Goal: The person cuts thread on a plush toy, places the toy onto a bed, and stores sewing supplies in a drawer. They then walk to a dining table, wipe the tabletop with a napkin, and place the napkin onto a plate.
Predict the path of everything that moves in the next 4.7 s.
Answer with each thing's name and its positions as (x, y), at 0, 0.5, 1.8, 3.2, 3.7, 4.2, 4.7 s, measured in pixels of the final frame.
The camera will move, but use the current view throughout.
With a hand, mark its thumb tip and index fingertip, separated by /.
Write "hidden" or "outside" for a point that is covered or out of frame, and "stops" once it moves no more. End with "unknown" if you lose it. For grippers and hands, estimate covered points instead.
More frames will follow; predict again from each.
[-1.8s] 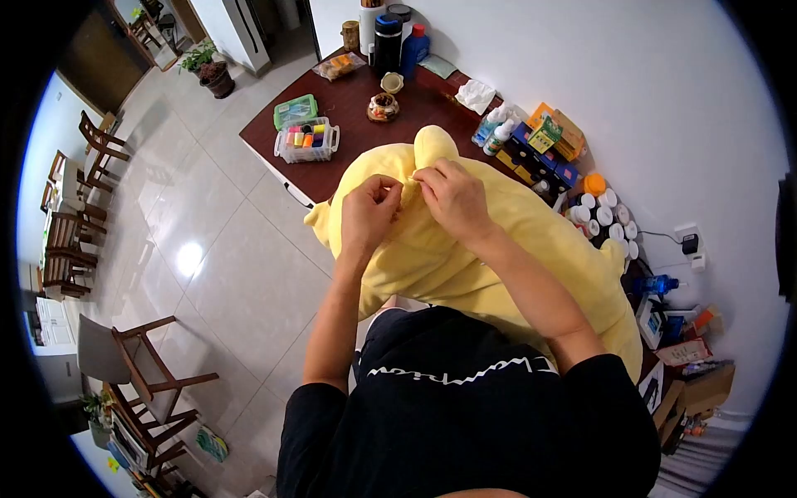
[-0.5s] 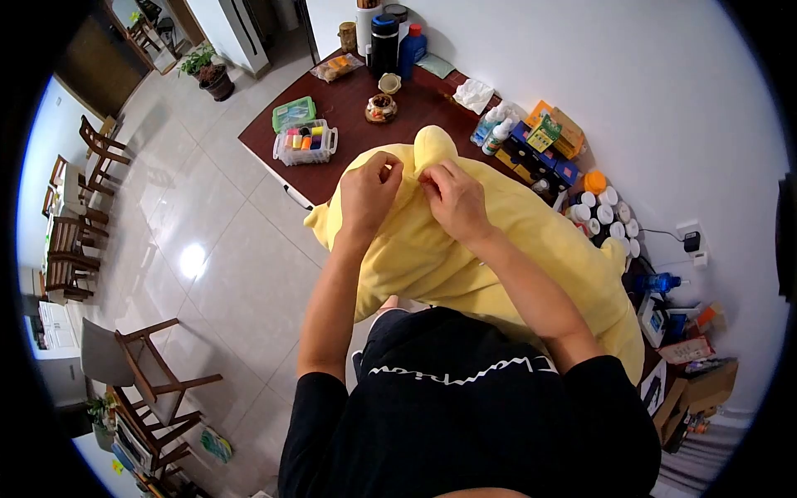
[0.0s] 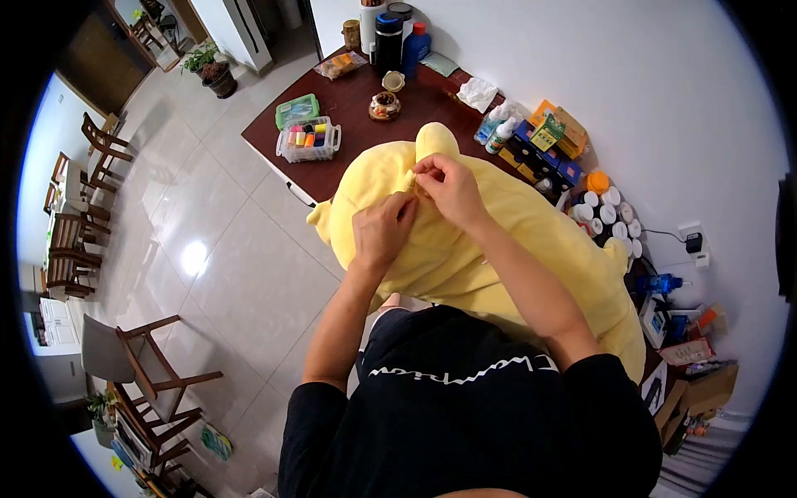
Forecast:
yellow plush toy: (488, 247) (490, 247) (491, 246) (489, 246) (495, 252) (484, 248) (411, 214)
sewing needle with thread: (415, 178) (417, 174) (422, 172) (546, 53) (480, 60) hidden hidden
left hand: (414, 200)/(409, 196) (387, 190)/(374, 186) (414, 166)/(418, 168) (420, 183)/(419, 185) (417, 179)/(416, 187) (389, 138)/(391, 143) (269, 174)/(273, 178)
right hand: (423, 170)/(422, 163) (423, 173)/(422, 171) (427, 172)/(430, 173) (552, 44)/(553, 51) (494, 33)/(488, 34) (440, 135)/(436, 128) (330, 223)/(332, 217)

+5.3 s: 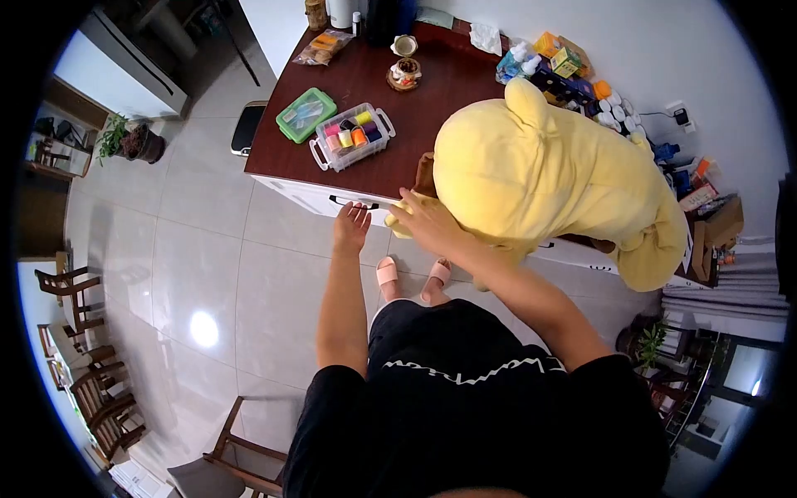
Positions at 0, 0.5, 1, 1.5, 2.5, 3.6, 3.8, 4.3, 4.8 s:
red-handled scissors: hidden (366, 216) (366, 216) (351, 248) (578, 202) (546, 190) (542, 180) (542, 170) (566, 164)
white drawer: (351, 202) (349, 222) (339, 238) (350, 236) stops
sewing needle with thread: hidden hidden hidden hidden (522, 116) (515, 119) (514, 118) (515, 123) (508, 106)
left hand: (348, 201)/(352, 200) (342, 243)/(346, 245) (335, 273)/(340, 272) (324, 288)/(323, 282) (521, 113)/(521, 98) (514, 117)/(510, 118) (514, 117)/(511, 119) (516, 118)/(510, 123) (508, 102)/(508, 106)
right hand: (409, 218)/(400, 205) (432, 134)/(432, 136) (410, 137)/(440, 117) (365, 242)/(364, 237) (615, 223)/(559, 222) (565, 190)/(538, 212) (560, 180)/(532, 208) (559, 169)/(532, 195) (571, 171)/(556, 181)

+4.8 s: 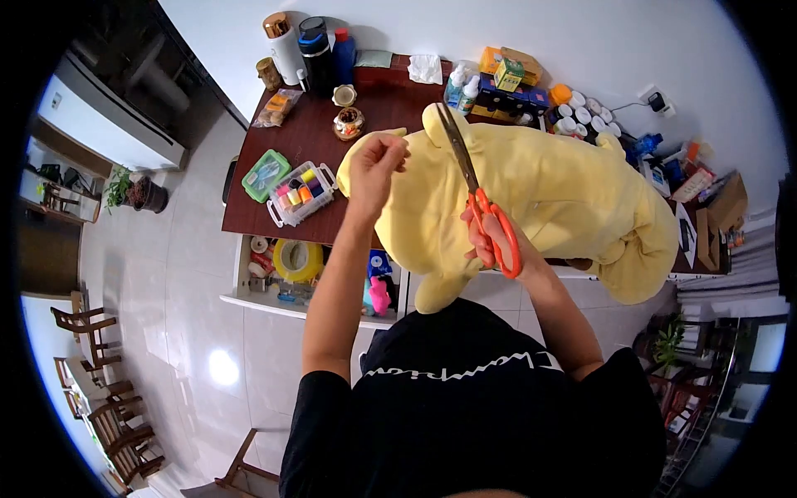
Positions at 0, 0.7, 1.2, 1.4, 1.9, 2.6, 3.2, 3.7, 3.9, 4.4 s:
red-handled scissors: (478, 197) (327, 213) (344, 199) stops
sewing needle with thread: (408, 149) (214, 260) (229, 289) (224, 298) (257, 278) (391, 265) (494, 283) (481, 250) (471, 229) (463, 202)
left hand: (406, 145)/(409, 149) (195, 253)/(200, 253) (206, 284)/(211, 283) (201, 290)/(207, 290) (231, 262)/(239, 264) (376, 277)/(378, 278) (474, 296)/(473, 298) (467, 238)/(469, 238) (462, 222)/(459, 221) (453, 201)/(451, 198)
right hand: (476, 205)/(469, 217) (320, 213)/(322, 220) (343, 206)/(360, 190) (348, 204)/(367, 182) (328, 212)/(337, 216) (423, 210)/(405, 210) (538, 203)/(525, 197) (515, 198)/(508, 178) (524, 202)/(518, 181) (653, 428)/(592, 478)

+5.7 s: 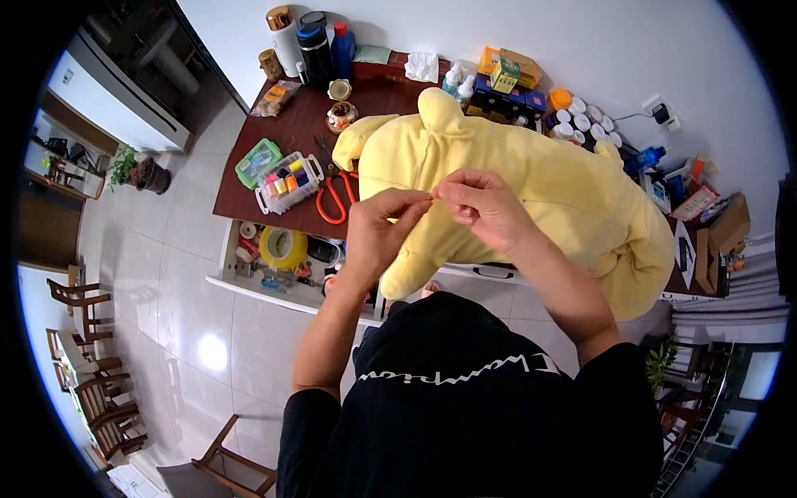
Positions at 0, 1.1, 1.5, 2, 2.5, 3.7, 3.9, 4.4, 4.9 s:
yellow plush toy: (511, 197) (511, 197) (511, 197) (511, 197) (511, 197) (511, 197) (511, 197) (498, 192) (532, 191)
sewing needle with thread: (436, 197) (429, 208) (430, 224) (417, 245) (374, 258) (418, 277) (506, 261) hidden hidden
left hand: (425, 203)/(425, 195) (421, 207)/(421, 199) (420, 223)/(420, 214) (391, 252)/(395, 242) (358, 242)/(366, 245) (372, 289)/(379, 293) (373, 282)/(373, 274) (401, 258)/(405, 244) (439, 115)/(454, 117)
right hand: (444, 189)/(437, 197) (430, 212)/(447, 210) (430, 228)/(449, 226) (442, 253)/(457, 252) (383, 261)/(365, 278) (478, 230)/(465, 217) (527, 233)/(518, 209) (561, 232)/(550, 213) (561, 191)/(559, 169)

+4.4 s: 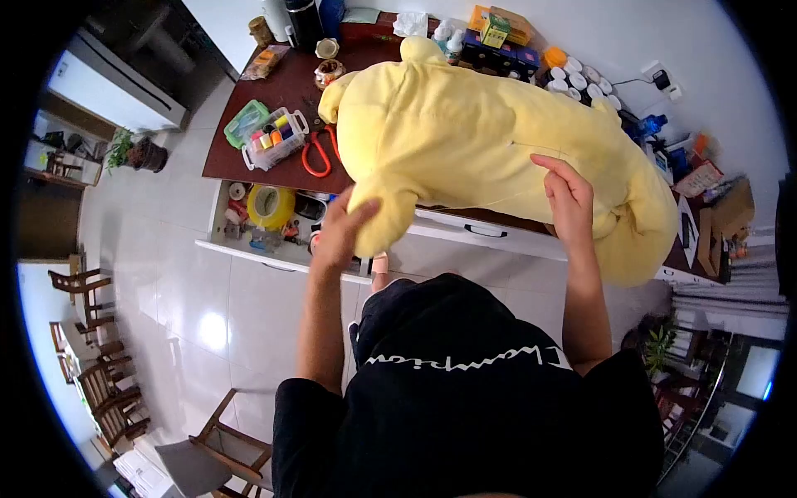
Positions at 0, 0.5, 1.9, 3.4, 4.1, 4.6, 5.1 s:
yellow plush toy: (488, 143) (522, 142) (525, 157) (544, 174) (561, 178) stops
left hand: (376, 196)/(383, 185) (409, 44)/(428, 49) (410, 112)/(387, 83) (491, 224)/(505, 196) (520, 245)/(540, 202) (530, 215)/(531, 189) (533, 241)/(541, 210)
right hand: (551, 172)/(538, 152) (546, 121)/(543, 99) (505, 125)/(526, 98) (586, 139)/(580, 144) (611, 148)/(600, 152) unknown

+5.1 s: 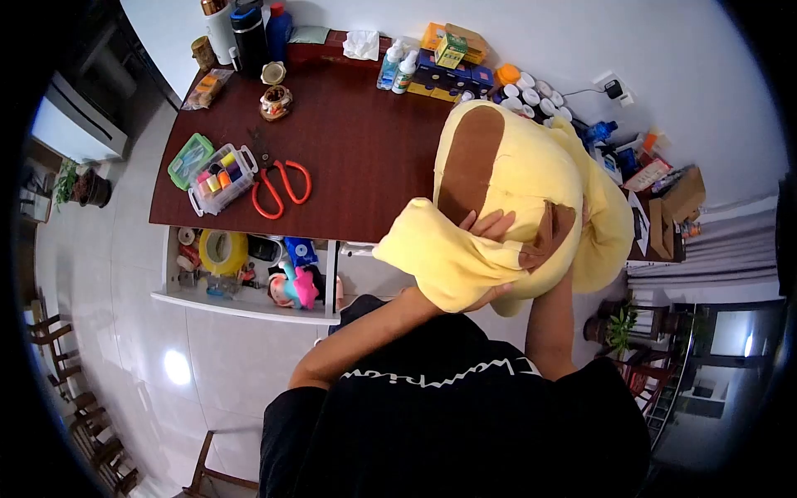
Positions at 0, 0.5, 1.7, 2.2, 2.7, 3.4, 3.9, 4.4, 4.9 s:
yellow plush toy: (523, 199) (524, 195) (526, 196) (524, 197) (485, 178) (508, 161) (519, 152) (470, 179) (505, 190)
left hand: (508, 281)/(514, 250) (497, 248)/(491, 195) (507, 235)/(488, 197) (476, 285)/(451, 215) (380, 170)/(356, 148) (354, 104)/(344, 91) (353, 85)/(346, 98) (324, 217)/(320, 205) (277, 227)/(249, 213)

